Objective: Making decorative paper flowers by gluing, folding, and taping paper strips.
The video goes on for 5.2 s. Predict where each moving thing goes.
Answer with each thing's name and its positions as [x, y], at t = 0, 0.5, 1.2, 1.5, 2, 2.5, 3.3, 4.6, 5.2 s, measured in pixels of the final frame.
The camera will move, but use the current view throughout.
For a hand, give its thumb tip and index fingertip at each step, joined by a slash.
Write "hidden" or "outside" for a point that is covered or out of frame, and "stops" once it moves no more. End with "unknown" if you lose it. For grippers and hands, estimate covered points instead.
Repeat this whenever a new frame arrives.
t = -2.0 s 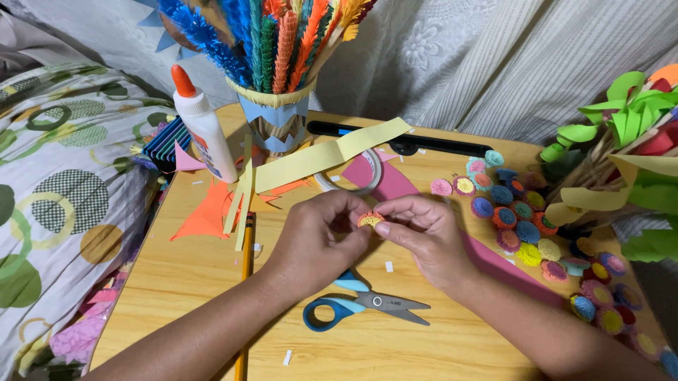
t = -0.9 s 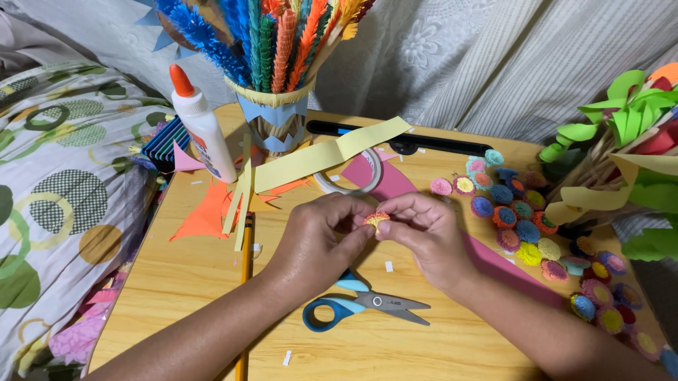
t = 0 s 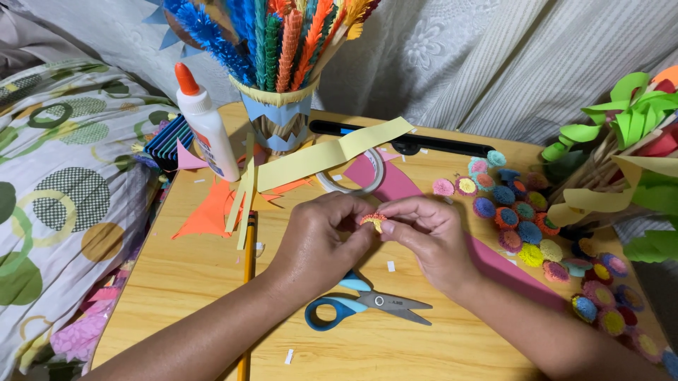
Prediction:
small orange and yellow paper flower: [373, 220] [378, 221] [381, 213] [378, 214] [379, 215] [375, 218] [374, 225] [382, 222] [381, 204]
left hand: [378, 225]/[373, 221] [373, 220]/[377, 214] [377, 228]/[367, 218] [371, 222]/[368, 216] [373, 225]/[370, 215] [380, 231]/[376, 211] [362, 229]/[363, 219] [372, 225]/[377, 216] [356, 205]/[352, 207]
right hand: [381, 223]/[381, 211] [387, 213]/[382, 207] [389, 212]/[387, 201] [388, 211]/[385, 202] [382, 223]/[382, 204] [384, 215]/[385, 205] [376, 241]/[383, 209] [373, 236]/[382, 208] [419, 180]/[412, 172]

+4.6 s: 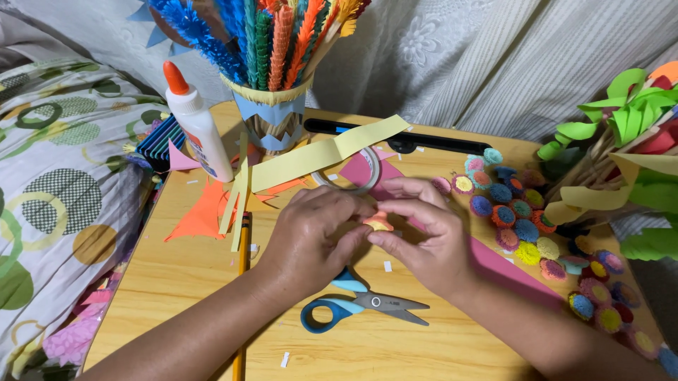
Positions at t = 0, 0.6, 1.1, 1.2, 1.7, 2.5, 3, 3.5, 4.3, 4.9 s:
small orange and yellow paper flower: [378, 222] [378, 204] [369, 214] [366, 217] [371, 219] [370, 225] [367, 224] [426, 180] [454, 164] [454, 164]
left hand: [369, 225]/[373, 217] [352, 205]/[348, 207] [352, 218]/[353, 205] [353, 225]/[355, 215] [365, 230]/[365, 223] [370, 237]/[367, 225] [364, 218]/[365, 215] [415, 174]/[409, 177] [447, 133]/[442, 135] [462, 159]/[463, 159]
right hand: [370, 236]/[379, 207] [416, 179]/[409, 171] [373, 223]/[375, 205] [373, 225]/[375, 212] [372, 229]/[374, 202] [372, 223]/[375, 211] [375, 217]/[379, 207] [354, 274]/[380, 277] stops

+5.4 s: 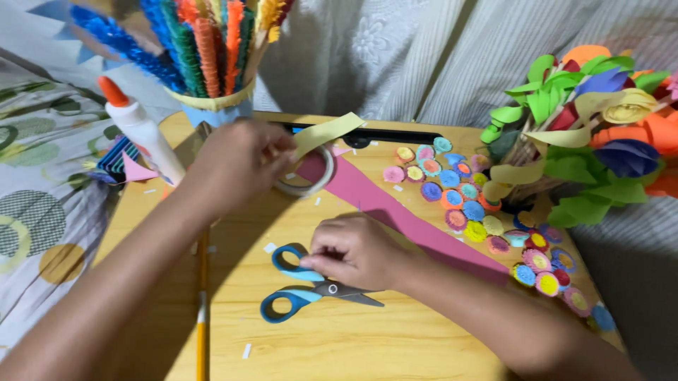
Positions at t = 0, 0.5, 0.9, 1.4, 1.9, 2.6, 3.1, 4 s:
wide pale yellow paper strip: [302, 142] [284, 151] [287, 146] [311, 154] [337, 194] [340, 229] [323, 229] [314, 236]
thin yellow paper strips: hidden hidden hidden [177, 210] [168, 241] hidden hidden [242, 168]
left hand: [291, 159]/[292, 153] [271, 181]/[265, 158] [259, 172]/[267, 156] [276, 227]/[314, 208] [270, 195]/[276, 193] [239, 175]/[237, 164] [283, 221]/[297, 217] [314, 238]/[318, 234]
right hand: [302, 260]/[323, 262] [307, 244]/[303, 240] [306, 245]/[301, 241] [322, 231]/[347, 162] [386, 197]/[386, 194] [363, 219]/[356, 219] [340, 230]/[328, 228] [319, 237]/[322, 202]

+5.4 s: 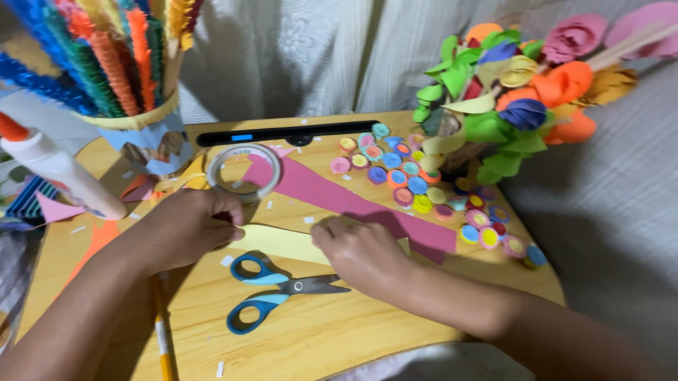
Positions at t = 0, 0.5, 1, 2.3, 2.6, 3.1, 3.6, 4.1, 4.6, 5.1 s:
wide pale yellow paper strip: [302, 246] [325, 249] [287, 237] [295, 235] [272, 236] [273, 233] [278, 234] [274, 231] [270, 233] [267, 233]
left hand: [237, 238]/[237, 235] [241, 235]/[244, 230] [248, 235]/[255, 230] [234, 228]/[232, 233] [235, 228]/[239, 226] [233, 231]/[237, 225] [224, 227]/[229, 221] [210, 224]/[215, 216] [216, 224]/[220, 221] [208, 222]/[217, 224]
right hand: [331, 237]/[325, 236] [394, 246]/[399, 248] [295, 225]/[292, 218] [324, 237]/[322, 213] [288, 235]/[274, 220] [280, 227]/[273, 225] [292, 234]/[278, 226] [292, 228]/[280, 227] [282, 228]/[264, 223] [297, 229]/[272, 227]

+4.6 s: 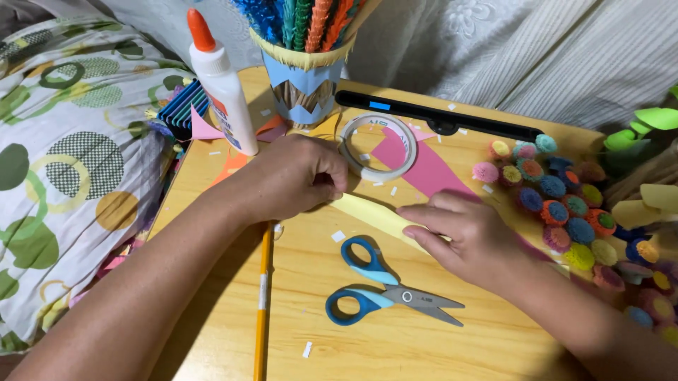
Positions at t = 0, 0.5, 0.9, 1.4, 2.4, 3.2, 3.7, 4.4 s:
left hand: [340, 194]/[345, 193] [333, 189]/[341, 195] [326, 195]/[343, 199] [329, 195]/[338, 200] [330, 193]/[338, 203] [340, 189]/[357, 201] [344, 191]/[351, 202] [313, 191]/[331, 206]
right hand: [409, 225]/[392, 213] [423, 232]/[397, 219] [428, 235]/[398, 221] [427, 240]/[401, 229] [422, 244]/[399, 230] [423, 245]/[400, 232] [420, 246]/[398, 233] [421, 239]/[394, 233]

